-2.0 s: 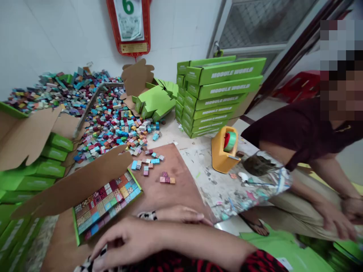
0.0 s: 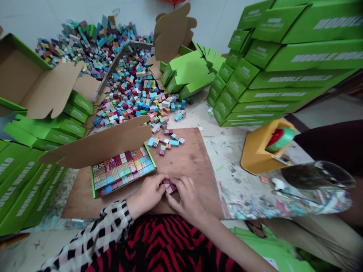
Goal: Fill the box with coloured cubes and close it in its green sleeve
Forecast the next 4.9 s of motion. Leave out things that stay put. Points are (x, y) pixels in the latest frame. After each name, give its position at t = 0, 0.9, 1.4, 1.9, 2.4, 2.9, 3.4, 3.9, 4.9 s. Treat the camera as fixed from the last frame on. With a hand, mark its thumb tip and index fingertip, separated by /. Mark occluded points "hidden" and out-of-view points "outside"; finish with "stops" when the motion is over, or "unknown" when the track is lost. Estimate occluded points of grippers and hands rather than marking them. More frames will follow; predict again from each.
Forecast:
maroon and teal cube pair: (162, 150) (161, 152) (176, 176) (179, 173) (175, 174) (169, 184) (168, 184) (170, 185) (168, 183)
left hand: (165, 185)/(171, 182) (168, 195)/(166, 188) (166, 193)/(166, 187) (167, 194)/(166, 185) (166, 194)/(167, 185) (165, 194)/(168, 182) (163, 194)/(167, 181) (171, 196)/(170, 184) (167, 194)/(168, 181)
right hand: (170, 192)/(169, 183) (164, 154)/(158, 149) (177, 177)/(180, 178) (179, 174)/(174, 170) (178, 177)/(177, 177) (173, 196)/(169, 187) (171, 198)/(168, 187) (173, 146)/(173, 145) (180, 189)/(179, 178)

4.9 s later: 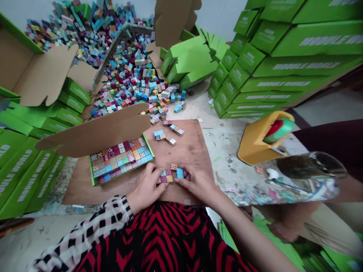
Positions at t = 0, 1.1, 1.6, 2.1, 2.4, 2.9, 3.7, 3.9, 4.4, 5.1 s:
block of purple, pink and orange cubes: (166, 177) (166, 176) (167, 174) (167, 175) (168, 176) (170, 176) (164, 179) (164, 183) (168, 179) (153, 172)
light blue cube: (184, 174) hidden (188, 173) (187, 181) (180, 180) (185, 174) (190, 164) stops
left hand: (165, 183)/(166, 170) (168, 181)/(167, 170) (167, 180)/(167, 167) (168, 180)/(168, 168) (167, 181)/(169, 169) (171, 181)/(170, 169) (156, 185)/(161, 170) (154, 184)/(162, 170) (119, 171)/(125, 163) (125, 163)/(130, 156)
right hand: (178, 178)/(176, 168) (175, 168)/(174, 170) (184, 172)/(186, 166) (189, 183)/(179, 172) (183, 182)/(173, 176) (186, 174)/(184, 175) (170, 190)/(166, 173) (166, 185)/(165, 181) (179, 186)/(164, 166) (160, 179)/(146, 159)

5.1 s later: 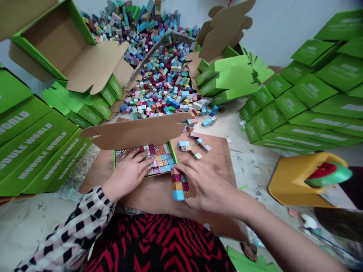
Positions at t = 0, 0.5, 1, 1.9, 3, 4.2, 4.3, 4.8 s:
block of purple, pink and orange cubes: (180, 184) (165, 157) (162, 157) (162, 157) hidden hidden hidden hidden
square block of blue and beige cubes: (184, 146) (184, 146) (184, 146) (185, 145) (192, 193) stops
strip of maroon, blue and white cubes: (203, 144) (203, 144) (203, 144) (203, 144) (203, 144) (195, 162) (195, 161) (203, 167)
left hand: (148, 166)/(153, 160) (147, 166)/(153, 159) (148, 166)/(154, 159) (148, 168)/(152, 159) (196, 197)/(195, 190) (192, 183)/(194, 177) (192, 173)/(191, 170) (195, 166)/(194, 163)
right hand: (185, 194)/(173, 168) (170, 163)/(157, 148) (169, 163)/(166, 157) (188, 149)/(187, 138) (213, 162)/(211, 160) (200, 170)/(204, 162) (199, 170)/(203, 164) (202, 156)/(197, 152)

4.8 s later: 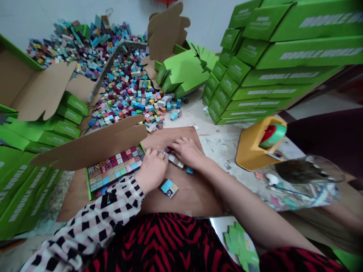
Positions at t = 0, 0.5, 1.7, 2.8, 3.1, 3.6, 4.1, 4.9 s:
light blue cube: (189, 171) (189, 170) (199, 167) stops
strip of maroon, blue and white cubes: (175, 160) (180, 164) hidden (151, 158) (141, 156) stops
maroon cube pair: (169, 150) (187, 149) stops
left hand: (165, 162)/(166, 159) (177, 165)/(176, 163) (131, 166)/(137, 160) (136, 166)/(140, 160) stops
right hand: (172, 150)/(169, 148) (181, 170)/(181, 162) (164, 158)/(166, 153) (157, 165)/(142, 148) (146, 162)/(133, 152) (144, 162)/(131, 153) (145, 165)/(136, 152) (143, 162)/(141, 155)

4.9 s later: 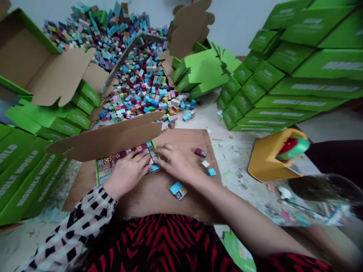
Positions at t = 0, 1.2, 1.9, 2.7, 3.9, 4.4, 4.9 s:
open green box of cubes: (127, 165) (136, 163) (140, 162) (139, 164) hidden hidden hidden
light blue cube: (212, 172) (212, 172) (212, 172) (207, 169) hidden (133, 177) (134, 177)
maroon cube pair: (200, 153) (113, 186) (116, 184) stops
cream white cube: (205, 163) (205, 163) (205, 163) (202, 164) (133, 179) (128, 179) (128, 179)
left hand: (150, 165)/(151, 155) (104, 186)/(99, 173) (112, 185)/(106, 170) (121, 177)/(107, 160) unknown
right hand: (155, 161)/(153, 152) (123, 181)/(119, 181) (121, 180)/(118, 187) (200, 167)/(200, 158) (137, 175)/(131, 181) (134, 177)/(135, 179) (175, 138)/(169, 136)

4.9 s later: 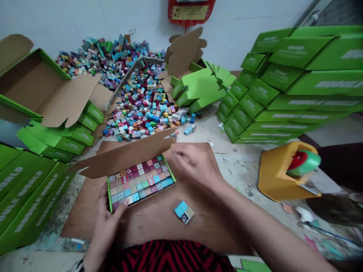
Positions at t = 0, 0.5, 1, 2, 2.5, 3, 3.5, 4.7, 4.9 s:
short row of light blue and patterned cubes: (189, 128) (189, 133) (166, 218) (149, 223) (149, 228) (150, 229) (150, 225) (159, 187) (162, 186)
right hand: (177, 156)/(171, 153) (191, 136)/(189, 133) (171, 222)/(166, 218) (160, 225)/(160, 225) (157, 230)/(156, 224) (159, 232)/(155, 223) (163, 221)/(158, 220) (173, 193)/(164, 191) (183, 185)/(173, 181)

